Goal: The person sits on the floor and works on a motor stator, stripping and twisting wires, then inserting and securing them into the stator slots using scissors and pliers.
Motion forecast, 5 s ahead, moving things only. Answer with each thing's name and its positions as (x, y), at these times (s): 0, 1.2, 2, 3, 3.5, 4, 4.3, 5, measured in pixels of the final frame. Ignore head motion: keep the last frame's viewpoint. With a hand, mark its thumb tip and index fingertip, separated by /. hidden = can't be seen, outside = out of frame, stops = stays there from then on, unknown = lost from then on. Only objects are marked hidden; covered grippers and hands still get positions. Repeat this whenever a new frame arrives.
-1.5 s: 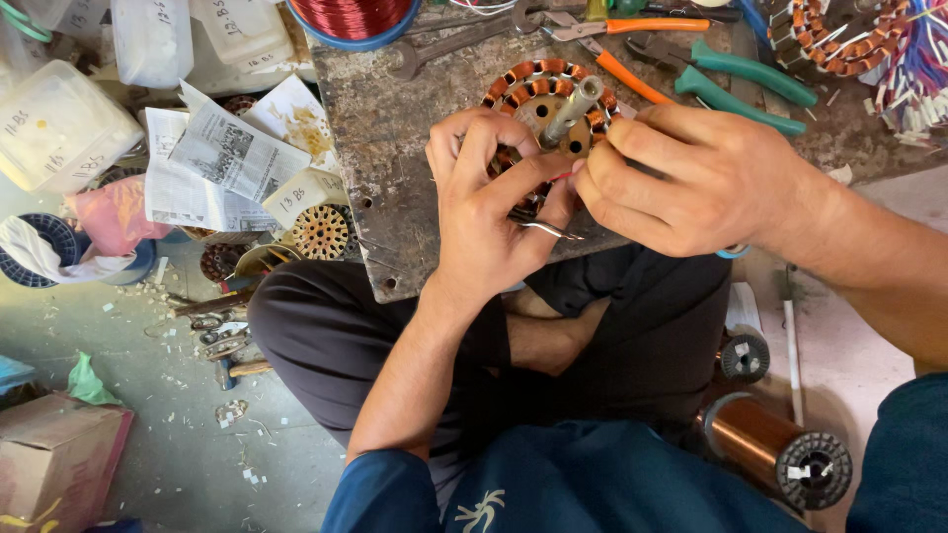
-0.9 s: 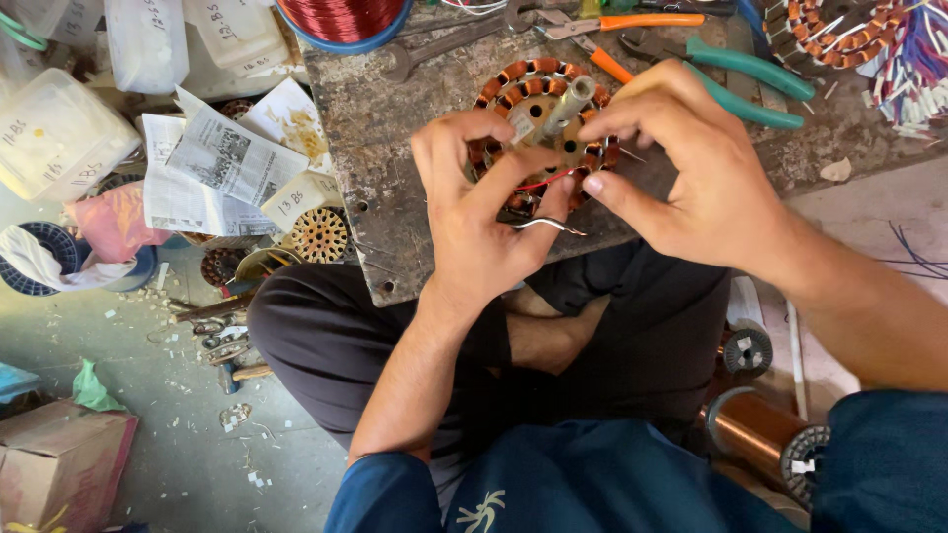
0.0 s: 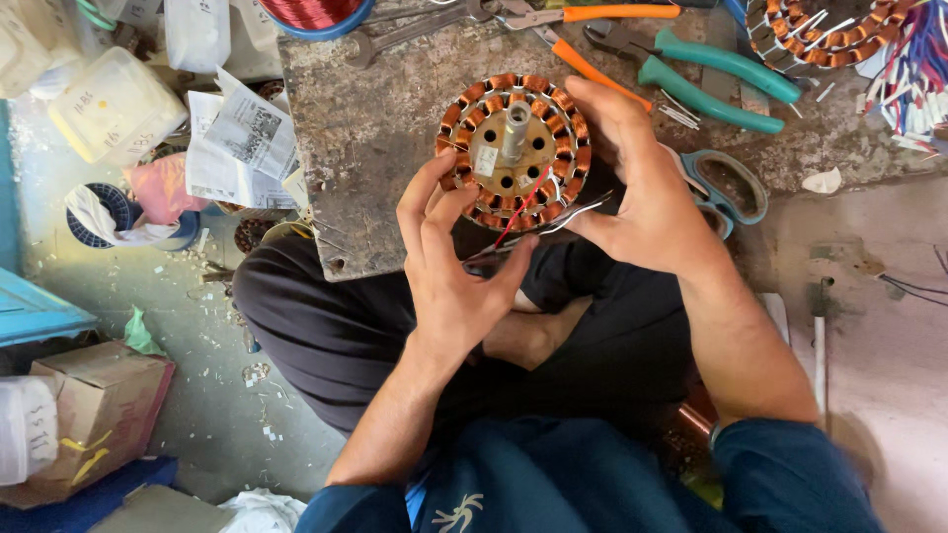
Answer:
left hand: (530, 237)/(467, 189) (521, 6)/outside (438, 13)/outside (413, 4)/outside (464, 177)/(463, 144) (476, 240)/(493, 206) (500, 279)/(510, 232) (510, 278)/(525, 241)
right hand: (549, 214)/(577, 86) (644, 151)/(642, 120) (599, 70)/(605, 62) (545, 93)/(575, 86) (476, 188)/(457, 167) (517, 221)/(533, 215) (544, 265)/(547, 254) (562, 250)/(565, 249)

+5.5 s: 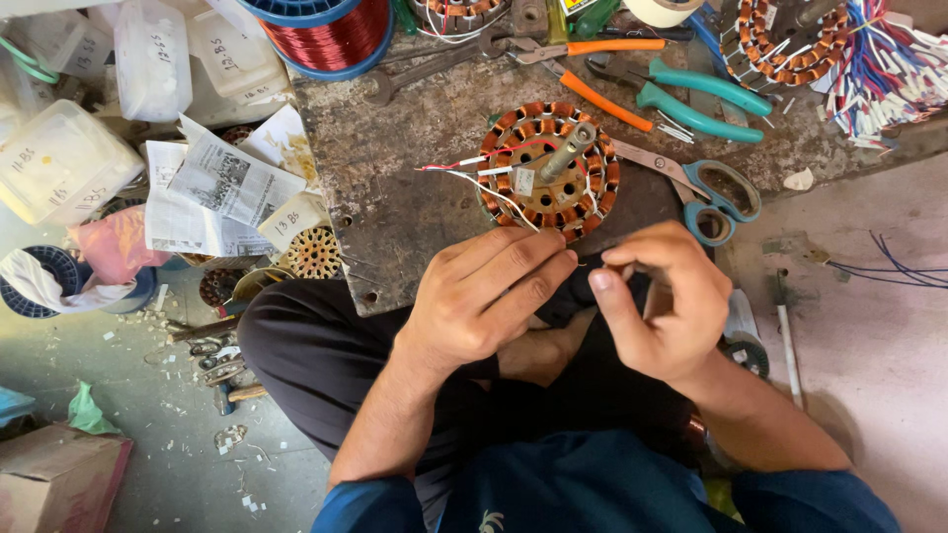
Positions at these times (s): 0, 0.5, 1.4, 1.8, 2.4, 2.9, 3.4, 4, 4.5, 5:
left hand: (549, 294)/(565, 253) (553, 285)/(574, 253) (551, 283)/(578, 256) (568, 292)/(582, 260) (557, 282)/(578, 260) (569, 299)/(582, 265) (495, 216)/(493, 207) (453, 189)/(444, 175) (474, 197)/(461, 188) (468, 187)/(458, 182)
right hand: (602, 267)/(612, 256) (590, 251)/(600, 251) (593, 259)/(600, 260) (600, 262)/(599, 267) (592, 259)/(609, 257) (600, 264)/(607, 259) (611, 271)/(611, 266) (567, 239)/(571, 221) (580, 325)/(563, 311) (589, 261)/(557, 238)

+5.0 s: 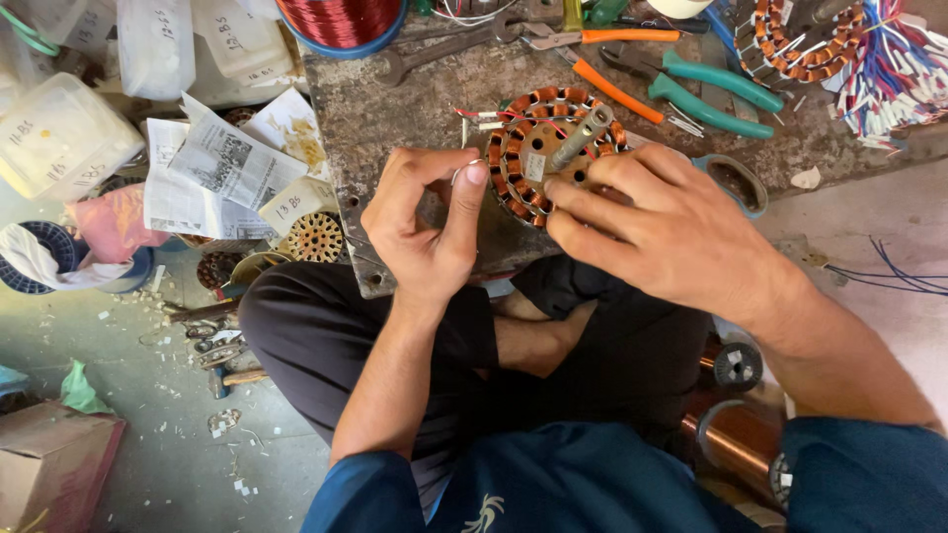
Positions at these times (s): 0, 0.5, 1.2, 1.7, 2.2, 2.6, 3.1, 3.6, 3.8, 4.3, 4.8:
left hand: (481, 166)/(472, 160) (578, 191)/(578, 173) (584, 200)/(587, 189) (580, 205)/(584, 191) (594, 202)/(593, 185) (601, 200)/(598, 184) (600, 198)/(597, 182) (597, 203)/(590, 190) stops
right hand: (599, 246)/(568, 221) (633, 195)/(611, 180) (629, 285)/(616, 273) (632, 188)/(615, 174) (603, 171)/(616, 159) (630, 186)/(640, 183) (652, 214)/(621, 191) (664, 201)/(621, 185) (628, 217)/(626, 190) (614, 183)/(626, 177) (606, 174)/(613, 160)

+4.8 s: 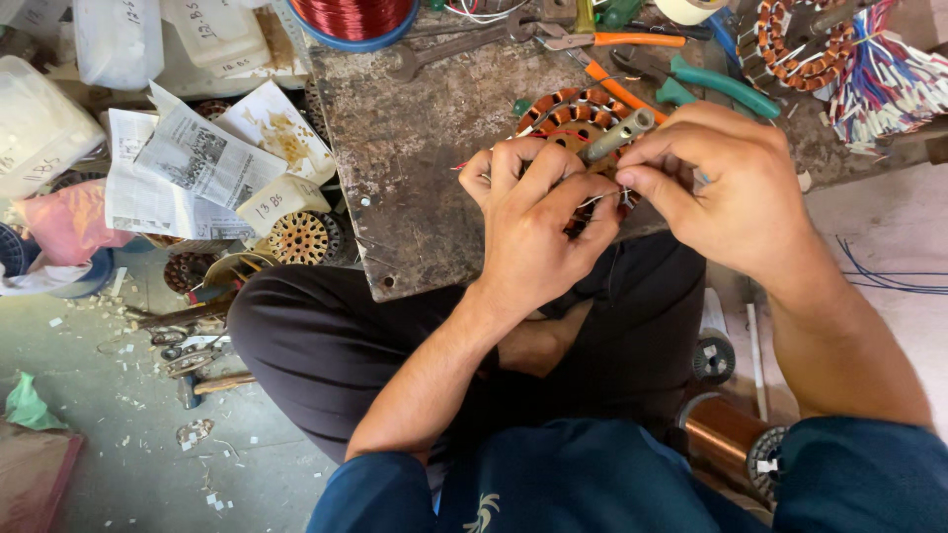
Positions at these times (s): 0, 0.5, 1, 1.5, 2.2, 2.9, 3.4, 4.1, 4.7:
right hand: (625, 173)/(633, 160) (631, 206)/(637, 195) (635, 199)/(644, 188) (631, 180)/(642, 172) (634, 202)/(645, 192) (634, 207)/(643, 195) (637, 181)/(645, 171) (634, 211)/(642, 198) (638, 208)/(644, 199)

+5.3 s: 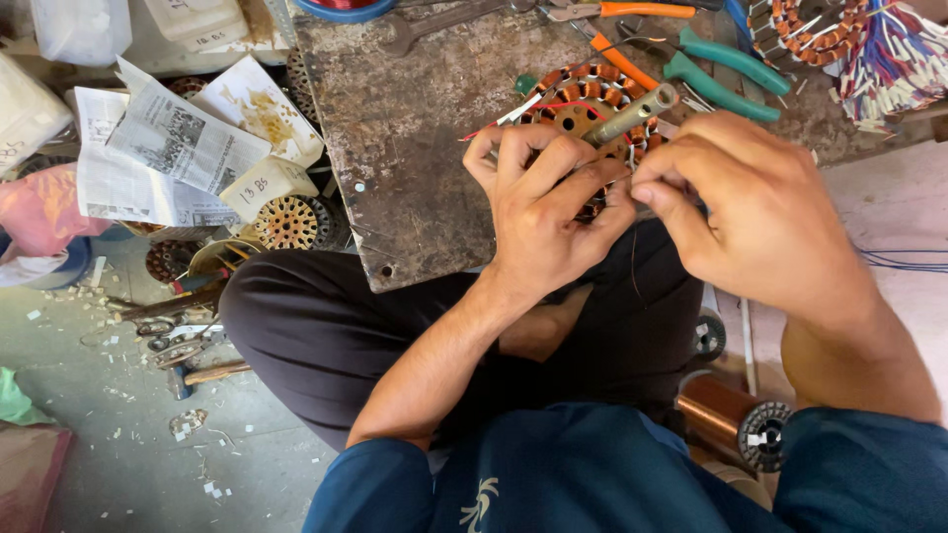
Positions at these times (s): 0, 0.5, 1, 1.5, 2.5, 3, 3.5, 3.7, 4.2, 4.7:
copper-wound motor stator with shaft and lead wires: (588, 136) (590, 137) (592, 136) (591, 138) (587, 140) (594, 146) (600, 149) (601, 144) (613, 161) (619, 162)
blue-handled scissors: (713, 174) (713, 174) (713, 174) (713, 174) (713, 174) (713, 174) (707, 170) (706, 174) (702, 348) (667, 326)
right hand: (646, 190)/(653, 180) (644, 179)/(654, 168) (648, 170)/(656, 159) (648, 164)/(661, 156) (644, 185)/(656, 175) (668, 162)/(682, 133) (726, 210)/(737, 166) (726, 228)/(741, 191) (793, 404)/(718, 430) (765, 369)/(685, 401)

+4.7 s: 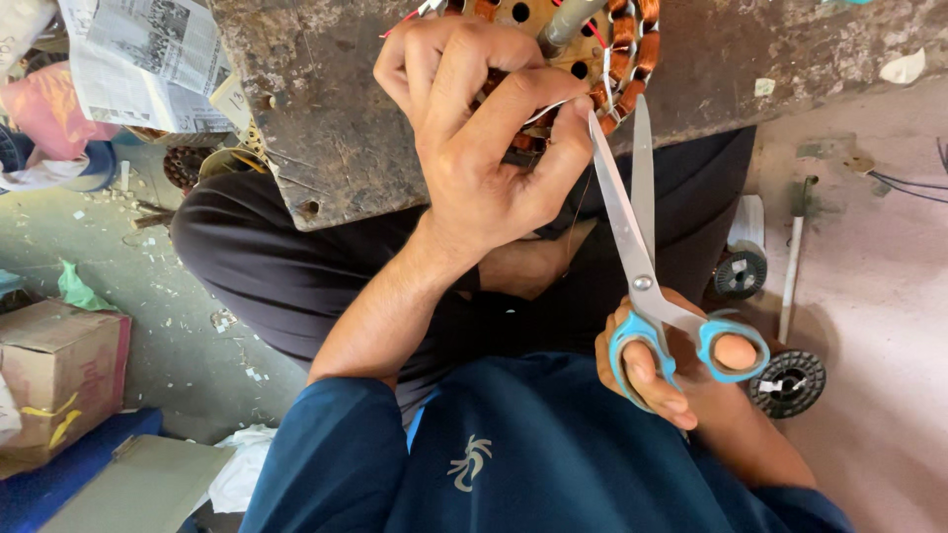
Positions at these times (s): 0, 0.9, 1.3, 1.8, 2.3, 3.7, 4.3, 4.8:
copper-wound motor stator with shaft and lead wires: (563, 53) (549, 56) (542, 36) (547, 14) (539, 22) stops
blue-handled scissors: (643, 284) (630, 270) (736, 210) (742, 58) hidden hidden hidden (750, 88)
left hand: (584, 106)/(569, 93) (583, 105)/(568, 93) (572, 102)/(563, 72) (573, 87)/(567, 68) (567, 109)/(561, 68) (572, 104)/(563, 70) (572, 104)/(563, 76) (534, 98)/(515, 59)
right hand: (758, 351)/(643, 379) (753, 333)/(646, 361) (758, 320)/(692, 280) (768, 134)/(743, 85) (622, 105)/(594, 69) (626, 109)/(624, 74) (602, 94)/(606, 68) outside

